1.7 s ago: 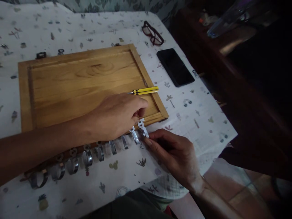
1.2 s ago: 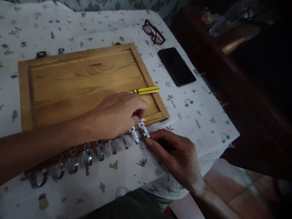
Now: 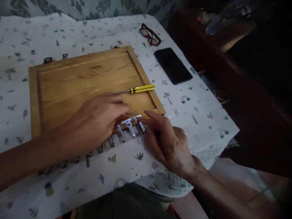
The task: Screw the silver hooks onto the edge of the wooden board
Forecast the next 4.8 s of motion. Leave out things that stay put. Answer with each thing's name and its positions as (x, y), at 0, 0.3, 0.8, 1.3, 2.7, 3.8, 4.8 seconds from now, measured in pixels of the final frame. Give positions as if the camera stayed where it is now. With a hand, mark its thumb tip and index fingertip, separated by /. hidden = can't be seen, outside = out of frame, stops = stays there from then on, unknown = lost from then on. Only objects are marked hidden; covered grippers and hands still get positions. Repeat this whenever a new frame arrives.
silver metal hook rail: (98, 147) (99, 149) (99, 148) (98, 149) (98, 149) (98, 154) (135, 132)
left hand: (117, 111)/(125, 120) (118, 116)/(131, 123) (119, 120)/(123, 123) (120, 122)/(124, 125) (124, 122)/(124, 128) (138, 126)/(130, 126) (141, 144)/(126, 130)
right hand: (150, 128)/(144, 113) (149, 128)/(142, 116) (149, 128)/(141, 118) (157, 95)/(148, 86) (148, 125)/(138, 121) (143, 142)/(141, 123) (143, 132)/(142, 121)

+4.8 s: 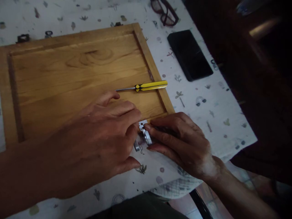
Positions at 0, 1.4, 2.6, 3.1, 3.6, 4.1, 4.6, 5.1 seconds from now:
left hand: (146, 161)/(127, 139) (144, 157)/(129, 136) (146, 156)/(132, 129) (147, 153)/(135, 129) (146, 156)/(133, 133) (147, 156)/(133, 134) (149, 152)/(131, 135) (146, 146)/(135, 133)

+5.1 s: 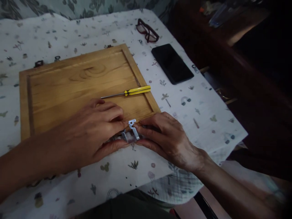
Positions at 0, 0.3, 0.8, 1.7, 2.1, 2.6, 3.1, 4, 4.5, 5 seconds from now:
silver metal hook rail: (125, 136) (92, 151) (92, 153) (92, 153) (93, 154) (92, 155) (92, 155) (120, 153) stops
left hand: (131, 138)/(126, 131) (118, 121)/(116, 128) (113, 121)/(127, 126) (113, 119)/(121, 130) (113, 121)/(121, 129) (115, 124)/(123, 123) (112, 123)/(126, 127) unknown
right hand: (135, 139)/(135, 128) (134, 140)/(136, 129) (136, 140)/(136, 130) (136, 140)/(136, 131) (136, 140)/(136, 130) (137, 138)/(138, 132) (137, 139)/(137, 131) (148, 141)/(146, 147) (135, 141)/(142, 137) (136, 140)/(142, 138)

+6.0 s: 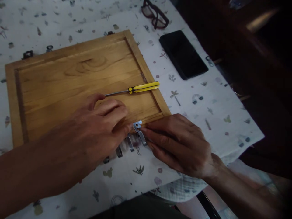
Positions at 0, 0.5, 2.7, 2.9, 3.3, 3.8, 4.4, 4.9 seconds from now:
silver metal hook rail: (119, 151) (119, 151) (82, 156) (82, 156) (82, 156) (82, 156) (82, 156) (91, 154)
left hand: (115, 142)/(125, 132) (114, 139)/(127, 130) (11, 75)/(3, 67) (11, 66)/(2, 58) (7, 60)/outside (2, 57)/outside (36, 70)/(42, 72) (132, 119)/(127, 123)

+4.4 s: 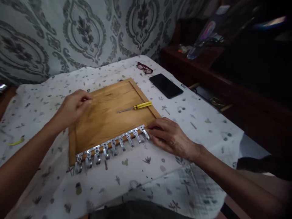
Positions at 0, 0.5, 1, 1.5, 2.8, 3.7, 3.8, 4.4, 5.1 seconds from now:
left hand: (89, 101)/(90, 102) (139, 123)/(136, 127) (138, 124)/(137, 127) (139, 126)/(138, 127) (89, 113)/(89, 116) (62, 98)/(58, 95) (62, 98)/(57, 96) (62, 99)/(56, 97) (100, 105)/(100, 106)

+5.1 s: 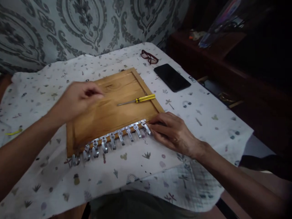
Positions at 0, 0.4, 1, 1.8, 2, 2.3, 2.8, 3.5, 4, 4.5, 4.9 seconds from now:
silver metal hook rail: (113, 137) (114, 143) (114, 145) (114, 145) (113, 145) (113, 145) (113, 143) (113, 141) (111, 136) (111, 136) (113, 138)
left hand: (99, 97)/(99, 98) (139, 122)/(137, 126) (141, 124)/(139, 128) (141, 122)/(138, 127) (141, 123)/(139, 127) (140, 122)/(138, 126) (142, 123)/(138, 125) (133, 119)/(134, 122) (137, 144)/(143, 136) (138, 147)/(143, 144) (145, 141)/(147, 133)

